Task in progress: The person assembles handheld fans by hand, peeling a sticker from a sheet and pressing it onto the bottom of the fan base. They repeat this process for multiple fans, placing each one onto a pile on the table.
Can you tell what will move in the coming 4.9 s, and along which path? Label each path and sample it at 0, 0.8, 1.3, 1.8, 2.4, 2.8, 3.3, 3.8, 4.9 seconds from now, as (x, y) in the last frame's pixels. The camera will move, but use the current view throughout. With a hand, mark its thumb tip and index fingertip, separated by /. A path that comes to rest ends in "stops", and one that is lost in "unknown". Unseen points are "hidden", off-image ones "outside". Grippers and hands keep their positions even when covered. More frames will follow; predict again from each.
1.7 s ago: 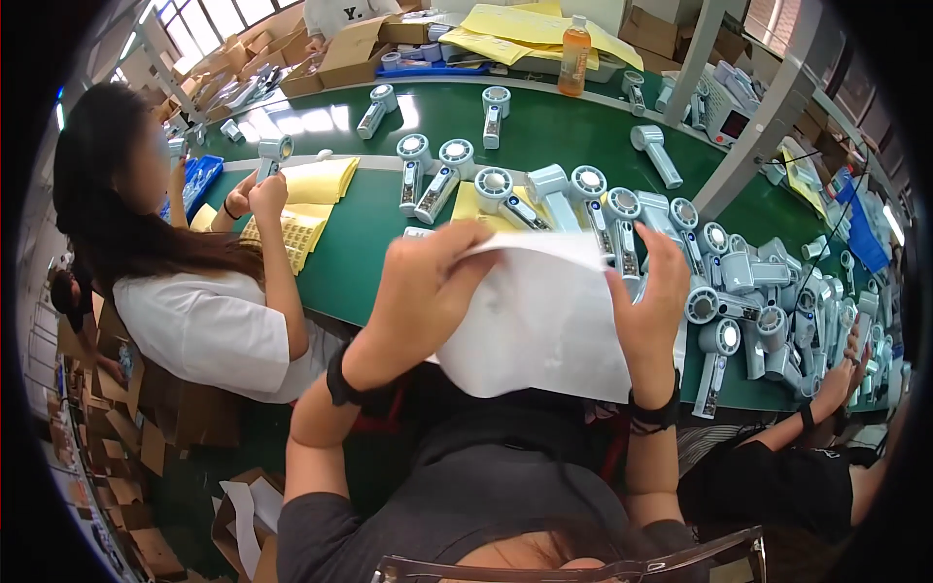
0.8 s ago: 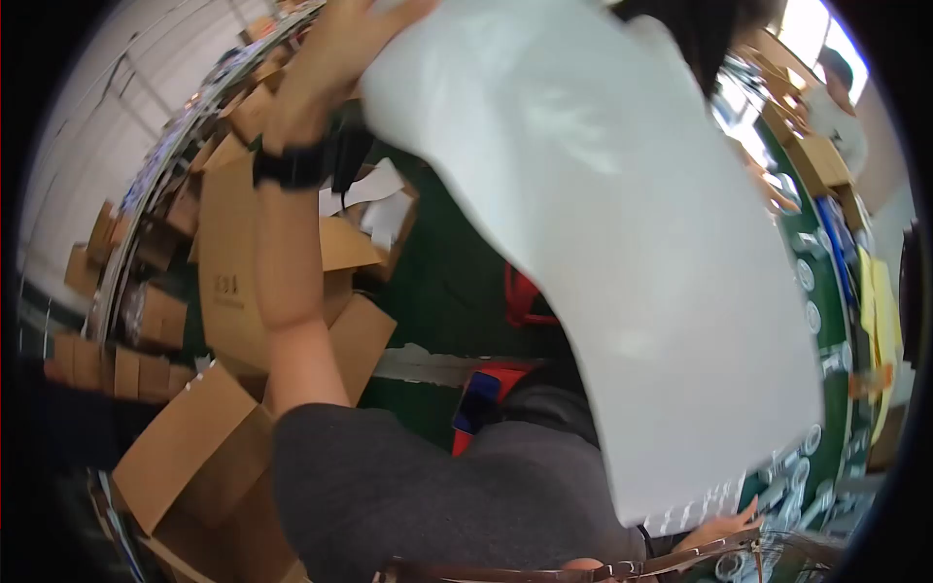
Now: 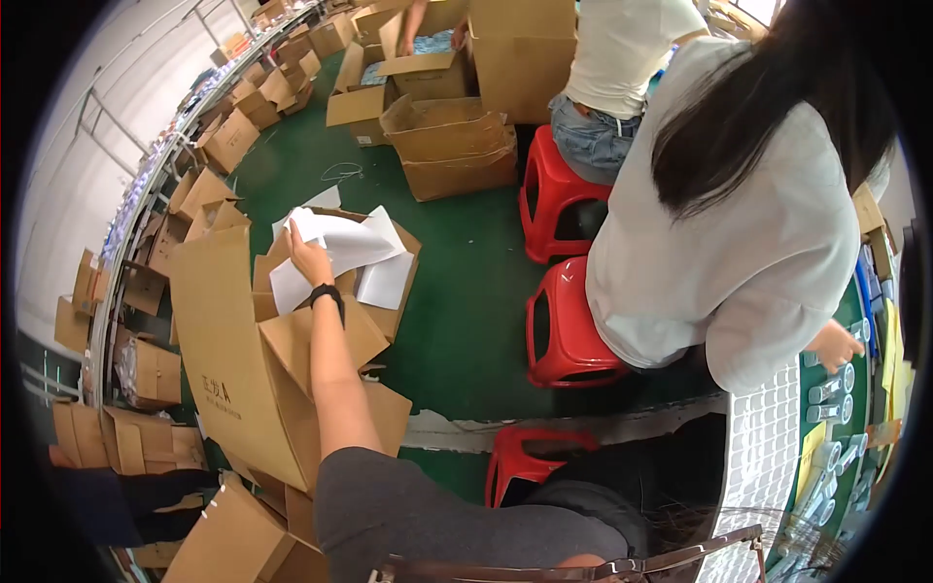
sheet of gray stickers: (758, 466) (739, 475) (734, 478) (727, 478) (720, 488) stops
light blue handheld fan: (843, 481) (843, 481) (843, 481) (843, 481) (841, 503) (844, 516) (806, 570) stops
left hand: (301, 245)/(288, 221) (481, 322)/(480, 326) unknown
right hand: (759, 580)/(763, 573) (745, 574)/(755, 569) (743, 557)/(755, 551) (740, 552)/(747, 552) outside outside unknown

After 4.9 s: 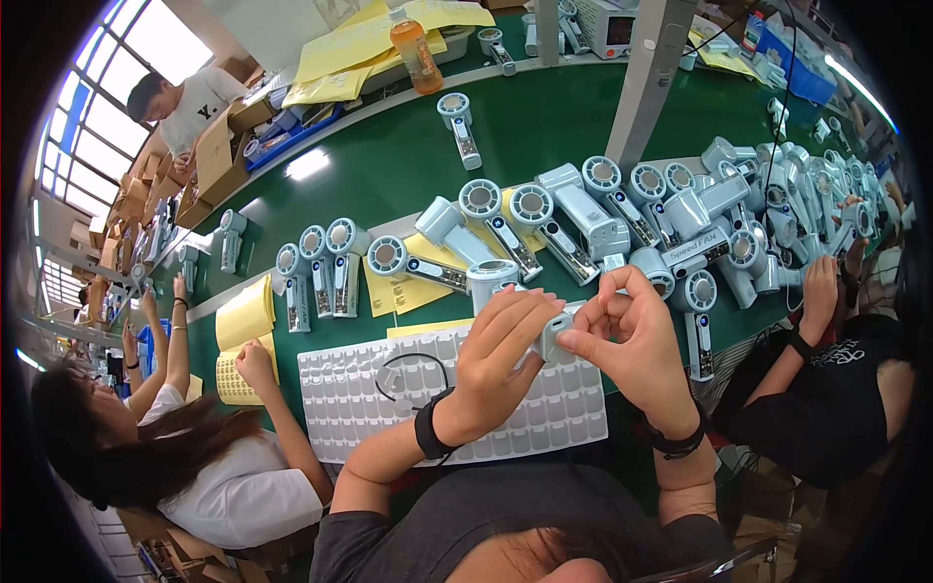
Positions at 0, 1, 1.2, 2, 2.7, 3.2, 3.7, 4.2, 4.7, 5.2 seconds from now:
light blue handheld fan: (525, 306) (422, 110) (437, 131) (544, 104) stops
light blue handheld fan: (459, 128) (459, 128) (459, 128) (440, 132) (550, 295) (548, 299) (514, 186) (456, 134) (586, 110) (586, 110)
light blue handheld fan: (230, 239) (230, 239) (230, 239) (230, 239) (230, 239) (230, 239) (230, 239) (230, 239) (230, 239) (343, 162)
left hand: (543, 343)/(556, 305) (447, 149)/(467, 133) (455, 156)/(474, 136) (422, 85)/(412, 83) (575, 328)/(586, 287) (571, 334)/(586, 289) (539, 240)/(569, 214) (468, 156)/(485, 137) (384, 200)/(367, 182) (347, 151)/(331, 148)
right hand: (560, 340)/(598, 303) (567, 327)/(567, 314) (563, 330)/(566, 315) (569, 331)/(575, 323) (589, 326)/(639, 297) (586, 326)/(635, 303) (584, 306)/(598, 301) (548, 332)/(550, 322) (560, 327)/(563, 321) (570, 330)/(581, 321)

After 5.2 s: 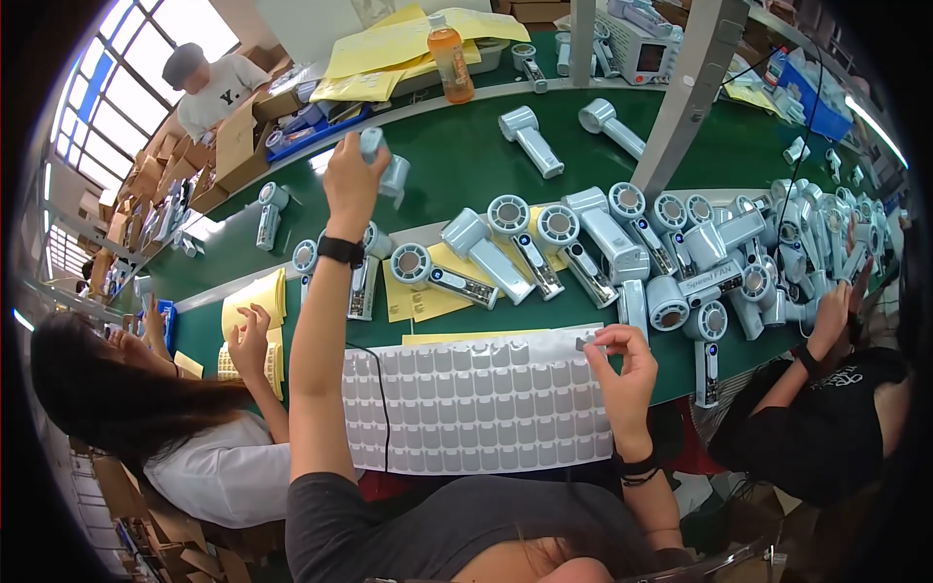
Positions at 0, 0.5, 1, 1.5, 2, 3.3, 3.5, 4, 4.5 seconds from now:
light blue handheld fan: (382, 163) (562, 308) (565, 315) (563, 313) (560, 310) (547, 141) stops
light blue handheld fan: (270, 214) (270, 214) (270, 214) (270, 214) (270, 214) (342, 178) (353, 171) (367, 151) (485, 230)
left hand: (377, 153)/(361, 148) (573, 310)/(554, 280) (588, 333)/(567, 316) (586, 335)/(564, 315) (581, 332)/(563, 315) (361, 211)/(338, 191) (361, 208)/(341, 187) (361, 160)/(340, 142) (512, 227)/(474, 191)
right hand: (586, 351)/(598, 342) (603, 340)/(640, 304) (593, 339)/(642, 304) (590, 341)/(636, 308) (583, 335)/(629, 307) (550, 364)/(556, 355) (547, 363)/(554, 358) (562, 367)/(569, 362) (615, 349)/(642, 317)

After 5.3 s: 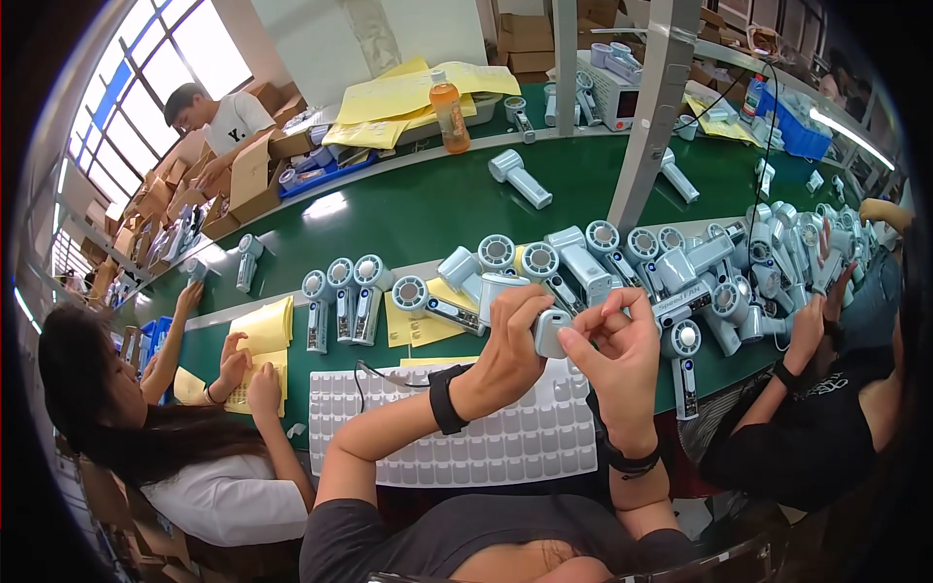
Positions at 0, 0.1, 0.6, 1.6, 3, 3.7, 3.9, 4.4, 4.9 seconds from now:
light blue handheld fan: (528, 313) (530, 312) (554, 280) (456, 201) (474, 183) stops
light blue handheld fan: (466, 275) (466, 275) (466, 275) (466, 275) (466, 275) (466, 275) (466, 275) (476, 282) (501, 300)
left hand: (547, 328)/(547, 298) (548, 329)/(546, 298) (534, 314)/(549, 295) (457, 213)/(450, 185) (519, 247)/(540, 224) (500, 288)/(514, 272) (495, 297)/(510, 276) (494, 328)/(513, 307) (495, 326)/(491, 288)
right hand: (562, 336)/(605, 309) (562, 336)/(604, 309) (589, 324)/(608, 321) outside (627, 567)/(629, 569) (612, 549)/(613, 550) (637, 512)/(638, 512) (597, 375)/(594, 365) (582, 367)/(582, 354)

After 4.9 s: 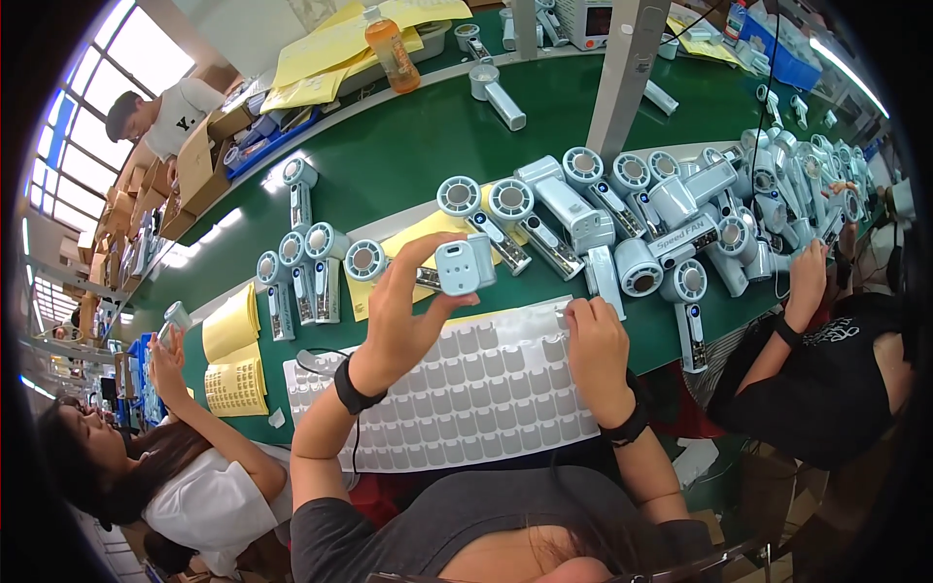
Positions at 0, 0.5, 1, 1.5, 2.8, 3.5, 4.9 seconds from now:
light blue handheld fan: (462, 265) (511, 303) (540, 321) (540, 320) (460, 127) stops
light blue handheld fan: (299, 191) (299, 191) (299, 191) (299, 191) (394, 148) (383, 153) (533, 305)
left hand: (465, 288)/(453, 245) (522, 331)/(511, 275) (544, 358)/(566, 314) (541, 358)/(567, 316) (412, 166)/(387, 144) (392, 114)/(369, 123) (554, 307)/(557, 278)
right hand: (574, 317)/(573, 302) (571, 318)/(579, 313) (578, 348)/(607, 311) (570, 349)/(611, 310) (564, 348)/(562, 334) (556, 348)/(561, 344) (566, 319)/(616, 292)

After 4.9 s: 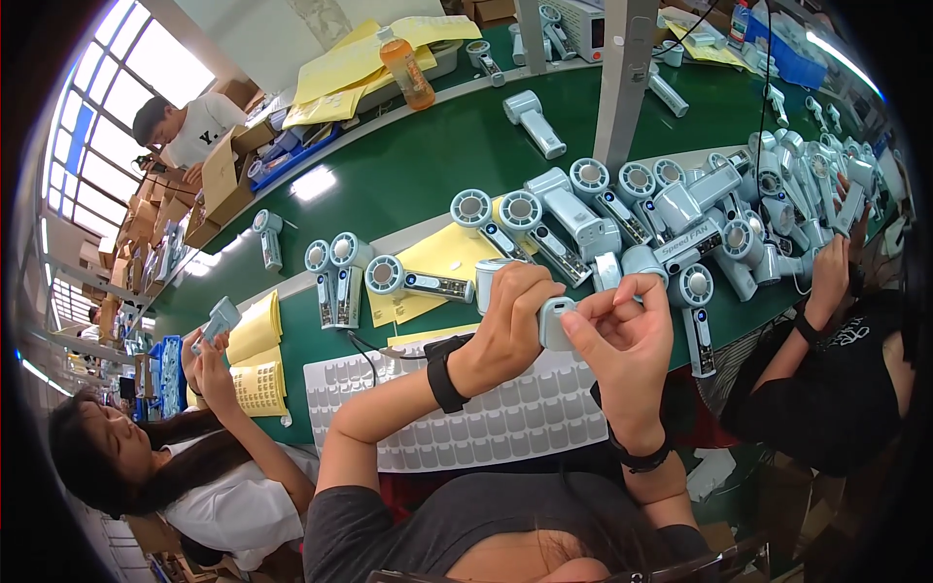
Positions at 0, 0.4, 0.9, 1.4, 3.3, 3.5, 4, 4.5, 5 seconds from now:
light blue handheld fan: (525, 303) (526, 306) (535, 300) (436, 144) (547, 119) stops
light blue handheld fan: (491, 230) (491, 230) (491, 230) (491, 230) (546, 312) (544, 312) (535, 306) (430, 149) (455, 151)
left hand: (559, 312)/(558, 283) (557, 315)/(557, 287) (559, 311)/(556, 282) (463, 164)/(483, 150) (557, 337)/(573, 298) (557, 339)/(572, 300) (548, 337)/(571, 302) (443, 178)/(466, 166) (440, 261)/(441, 230)
right hand: (565, 322)/(614, 295) (564, 324)/(613, 299) (572, 308)/(606, 298) (595, 344)/(596, 329) unknown

